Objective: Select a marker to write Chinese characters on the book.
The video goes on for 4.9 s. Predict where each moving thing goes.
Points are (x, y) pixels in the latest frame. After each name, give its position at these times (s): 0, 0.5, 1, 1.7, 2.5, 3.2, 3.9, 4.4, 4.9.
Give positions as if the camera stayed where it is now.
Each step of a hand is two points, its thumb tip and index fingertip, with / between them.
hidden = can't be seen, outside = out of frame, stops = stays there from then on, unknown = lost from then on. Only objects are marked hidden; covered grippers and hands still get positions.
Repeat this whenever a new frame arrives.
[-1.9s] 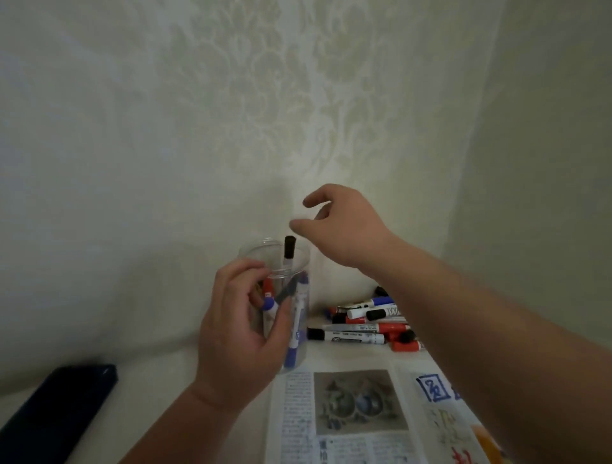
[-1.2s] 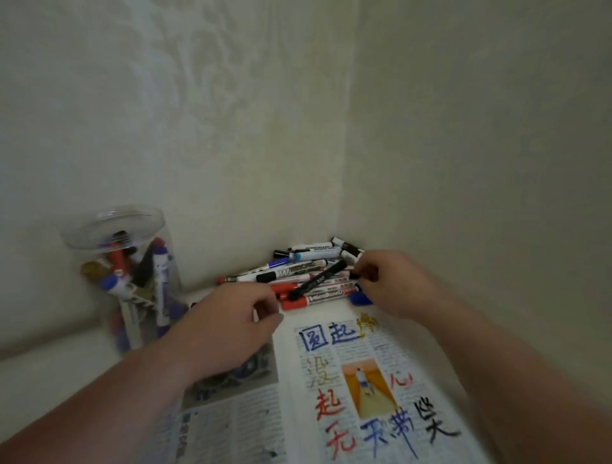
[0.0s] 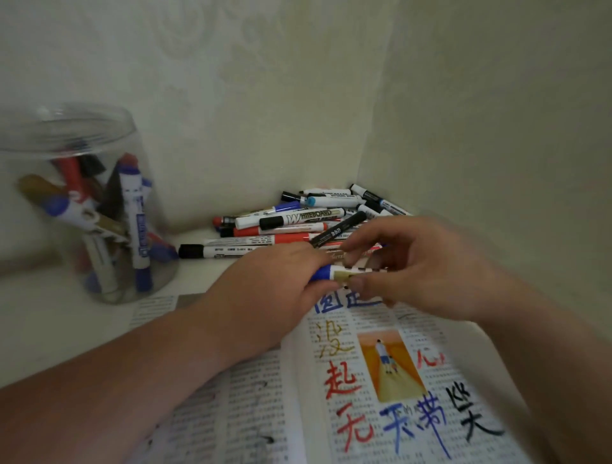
blue whiteboard marker with gold label: (356, 275) (359, 235) (406, 210) (391, 255) (443, 392) (425, 399) (434, 402) (434, 400) (456, 385)
blue marker cap: (321, 274) (305, 272) (288, 270) hidden hidden hidden hidden hidden hidden
left hand: (341, 272)/(337, 266) (342, 254)/(353, 245) (343, 262)/(327, 243) (322, 401)/(322, 279) (358, 457)/(353, 314) (359, 453)/(355, 311) (360, 453)/(354, 312) (361, 452)/(356, 312) (357, 451)/(370, 287)
right hand: (345, 278)/(342, 253) (345, 236)/(338, 237) (397, 182)/(402, 214) (371, 219)/(385, 238) (393, 429)/(388, 411) (372, 427)/(379, 437) (382, 440)/(392, 451) (384, 435)/(397, 460) (414, 443)/(412, 425)

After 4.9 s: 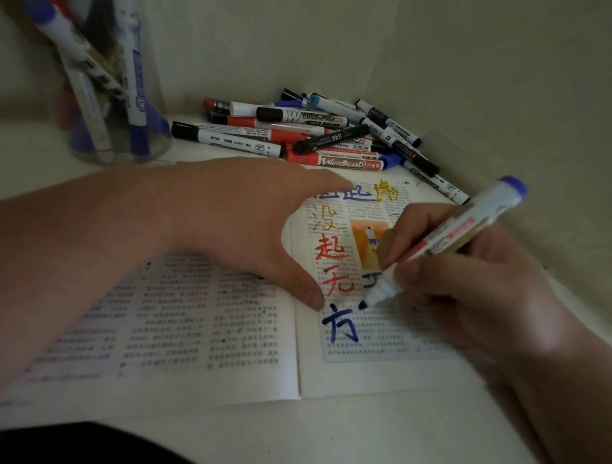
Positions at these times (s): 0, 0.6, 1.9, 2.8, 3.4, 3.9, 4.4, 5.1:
blue whiteboard marker with gold label: (446, 239) (403, 85) (332, 150) (322, 151) outside outside (120, 77) (120, 77)
blue marker cap: hidden (309, 193) (307, 210) (303, 210) (237, 42) (120, 55) (152, 123) (152, 123)
all-black marker: (331, 139) (331, 139) (331, 139) (331, 139) (331, 139) (331, 139) (310, 134) (348, 178)
black marker cap: (305, 146) (305, 146) (305, 146) (305, 146) (305, 146) (305, 146) (305, 145) (332, 194)
left hand: (336, 304)/(368, 177) (332, 201)/(317, 160) (334, 196)/(328, 169) (326, 193)/(308, 184) (279, 130)/(276, 150) (284, 130)/(257, 155) (283, 138)/(281, 150) (293, 146)/(287, 158)
right hand: (394, 288)/(394, 278) (365, 48)/(392, 78) (338, 102)/(351, 60) (331, 106)/(341, 55) outside outside (328, 121)/(307, 118) (354, 157)/(322, 142)

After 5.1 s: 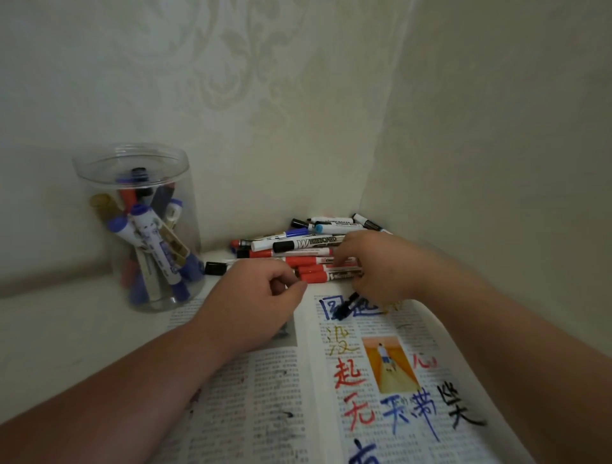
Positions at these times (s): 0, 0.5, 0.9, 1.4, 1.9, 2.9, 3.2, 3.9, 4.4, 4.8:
all-black marker: (356, 299) (360, 301) (364, 289) (358, 268) (362, 276) (403, 264) (418, 330) (434, 329) (489, 358) (459, 363)
black marker cap: (343, 310) (351, 310) (337, 282) (313, 291) (324, 288) (310, 293) (317, 311) (334, 298) (353, 321) (357, 345)
left hand: (306, 280)/(303, 292) (307, 283)/(301, 297) (326, 292)/(321, 285) (328, 288)/(337, 273) (339, 287)/(357, 282) (318, 302)/(336, 266) (331, 324)/(338, 290) (348, 312)/(345, 300) (369, 328)/(374, 309) (383, 356)/(392, 340)
right hand: (358, 278)/(329, 265) (370, 290)/(357, 293) (351, 293)/(356, 279) (351, 276)/(347, 269) (342, 276)/(344, 278) (385, 269)/(403, 262) (399, 335)/(417, 323) (408, 320)/(407, 334) (464, 377)/(421, 367) (416, 407)/(413, 395)

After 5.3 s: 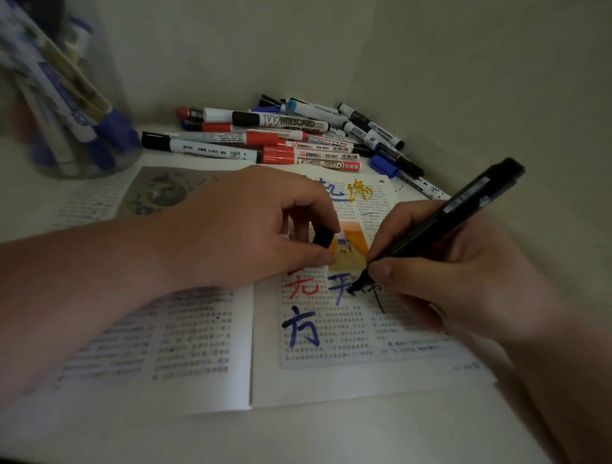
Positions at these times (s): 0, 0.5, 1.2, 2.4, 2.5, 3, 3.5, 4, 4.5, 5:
all-black marker: (438, 226) (413, 241) (416, 237) (422, 244) (428, 240) (419, 258) (419, 251) (420, 260) (424, 253) (378, 52)
black marker cap: (323, 237) (320, 233) (319, 233) (323, 230) (323, 230) (323, 231) (321, 234) (321, 235) (321, 237) (299, 208)
left hand: (346, 263)/(350, 234) (340, 256)/(348, 230) (337, 255)/(342, 228) (340, 245)/(348, 225) (340, 246)/(350, 227) (338, 248)/(348, 227) (336, 254)/(345, 226) (337, 255)/(339, 232) (338, 259)/(338, 237) (323, 224)/(307, 207)
right hand: (370, 271)/(374, 269) (359, 291)/(364, 290) (363, 286)/(374, 287) (364, 299)/(382, 302) (356, 294)/(372, 294) (361, 316)/(367, 315) (365, 307)/(375, 311) (363, 319)/(377, 319) (370, 315)/(371, 303) (331, 90)/(340, 110)

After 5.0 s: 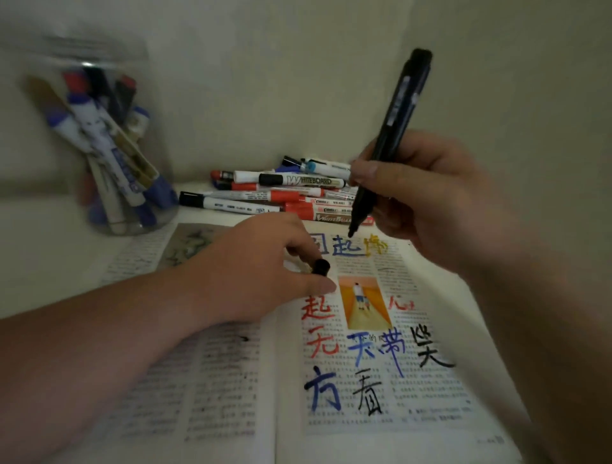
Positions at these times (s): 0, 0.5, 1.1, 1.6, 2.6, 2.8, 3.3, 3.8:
all-black marker: (391, 142) (356, 216) (339, 220) (328, 185) (155, 137) stops
black marker cap: (320, 268) (321, 270) (319, 265) (308, 225) hidden hidden hidden hidden
red marker cap: (300, 213) (300, 213) (300, 213) (300, 213) (300, 213) (300, 213) (304, 218) (285, 219)
left hand: (343, 284)/(327, 266) (340, 281)/(321, 270) (338, 275)/(319, 268) (324, 233)/(319, 240) (261, 202)/(266, 184) (256, 204)/(267, 187) (265, 216)/(280, 207) (313, 218)/(302, 176)
right hand: (352, 175)/(359, 189) (324, 238)/(327, 239) (309, 249)/(309, 235) (318, 185)/(360, 100) (235, 35)/(214, 35) (327, 198)/(314, 201) (336, 227)/(344, 214) (335, 213)/(325, 206)

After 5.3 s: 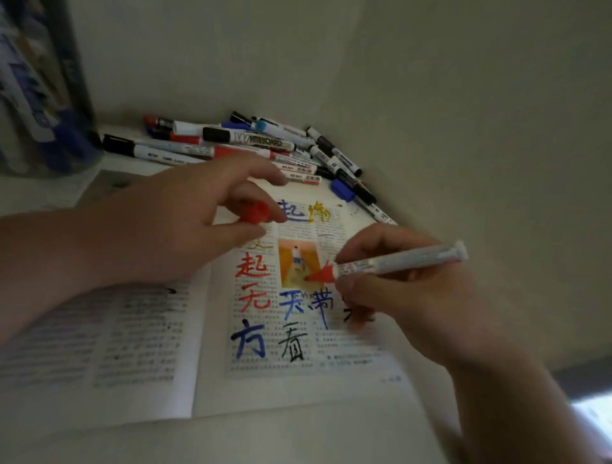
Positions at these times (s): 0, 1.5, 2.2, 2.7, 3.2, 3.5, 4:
red whiteboard marker: (390, 262) (398, 288) (393, 286) (394, 300) (404, 295) (361, 104) (282, 141)
red marker cap: (255, 213) (260, 244) (258, 245) (259, 244) (261, 244) (257, 218) (253, 212)
left hand: (269, 233)/(288, 192) (271, 266)/(282, 235) (269, 284)/(275, 248) (274, 269)/(280, 238) (279, 276)/(294, 205) (264, 241)/(283, 156) (263, 228)/(278, 146)
right hand: (339, 286)/(340, 276) (352, 324)/(367, 318) (354, 320)/(360, 314) (341, 339)/(356, 330) (362, 347)/(379, 333) (311, 192)/(317, 182) (266, 196)/(272, 193)

